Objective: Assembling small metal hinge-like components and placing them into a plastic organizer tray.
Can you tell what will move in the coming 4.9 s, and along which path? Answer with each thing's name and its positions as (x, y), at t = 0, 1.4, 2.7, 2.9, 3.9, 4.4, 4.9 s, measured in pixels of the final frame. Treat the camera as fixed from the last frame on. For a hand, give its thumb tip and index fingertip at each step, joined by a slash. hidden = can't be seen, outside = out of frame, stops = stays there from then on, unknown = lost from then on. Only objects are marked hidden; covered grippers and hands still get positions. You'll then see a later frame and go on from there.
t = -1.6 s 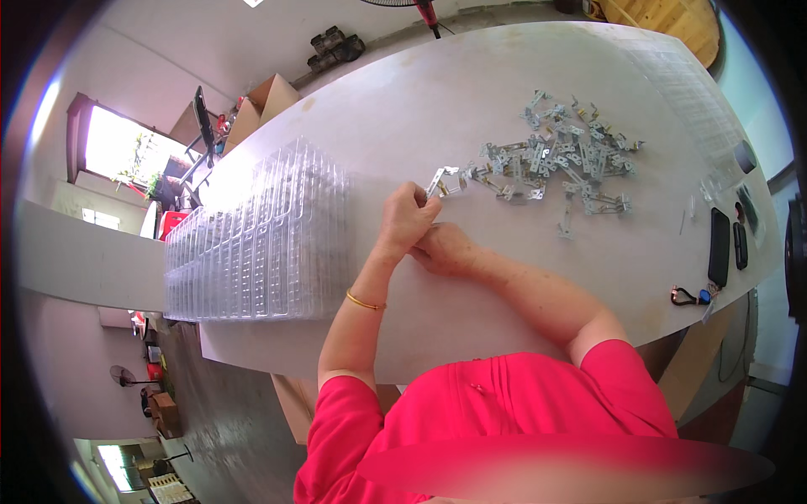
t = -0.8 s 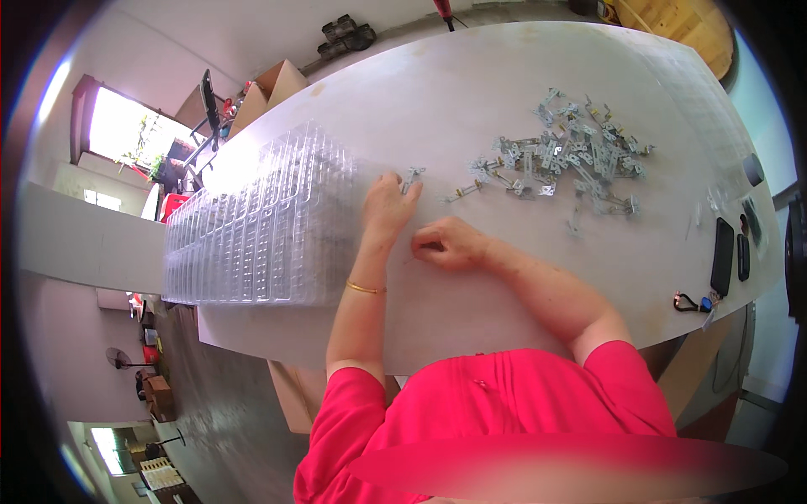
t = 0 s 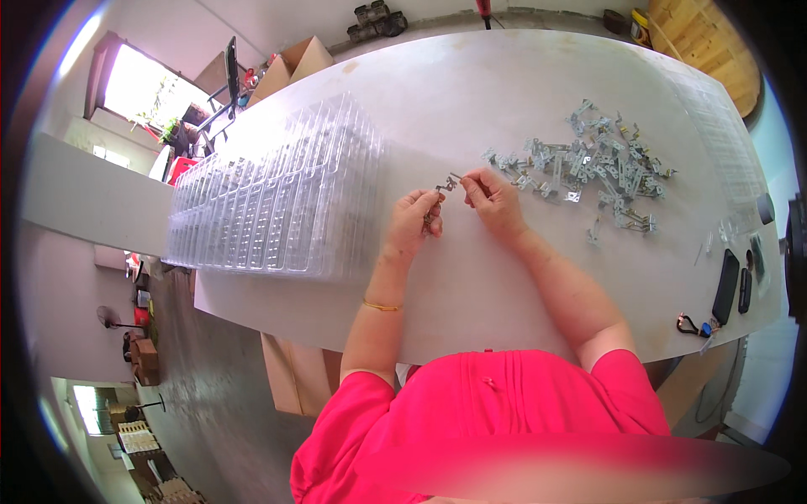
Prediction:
small metal hinge: (439, 198) (457, 212) (435, 205) (430, 206) (449, 203) (444, 205) (438, 194)
thin metal pin: (456, 176) (464, 186) (452, 194) (449, 194) (456, 192) (465, 180) (460, 182)
left hand: (433, 191)/(441, 198) (458, 209)/(454, 213) (436, 199)/(437, 210) (438, 201)/(439, 211) (441, 199)/(444, 212) (416, 191)/(448, 197) (422, 196)/(431, 180)
right hand: (466, 182)/(465, 184) (467, 191)/(469, 191) (461, 199)/(462, 199) (462, 199)/(455, 197) (469, 192)/(466, 190) stops

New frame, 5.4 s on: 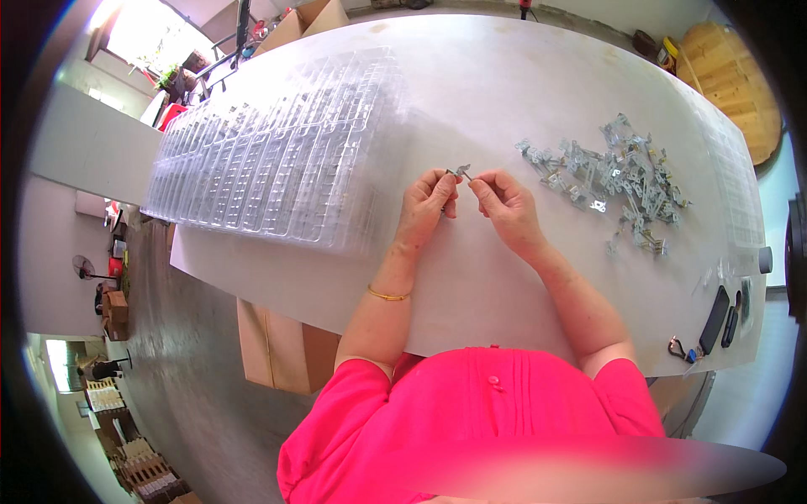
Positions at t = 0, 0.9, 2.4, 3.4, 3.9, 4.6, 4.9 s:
small metal hinge: (455, 175) (456, 184) (468, 187) (466, 186) (455, 167) (467, 172) (461, 169)
thin metal pin: (468, 176) (465, 176) (467, 173) (487, 165) (481, 164) (477, 175) (476, 173)
left hand: (449, 176)/(458, 182) (461, 185)/(458, 187) (462, 188)/(463, 192) (461, 188)/(462, 176) (460, 181)/(456, 176) (467, 189)/(458, 170) (455, 183)/(451, 176)
right hand: (476, 184)/(474, 188) (475, 185)/(474, 178) (486, 179)/(474, 180) (493, 166)/(487, 172) (490, 172)/(491, 171) (485, 183)/(482, 178) (486, 184)/(486, 182)

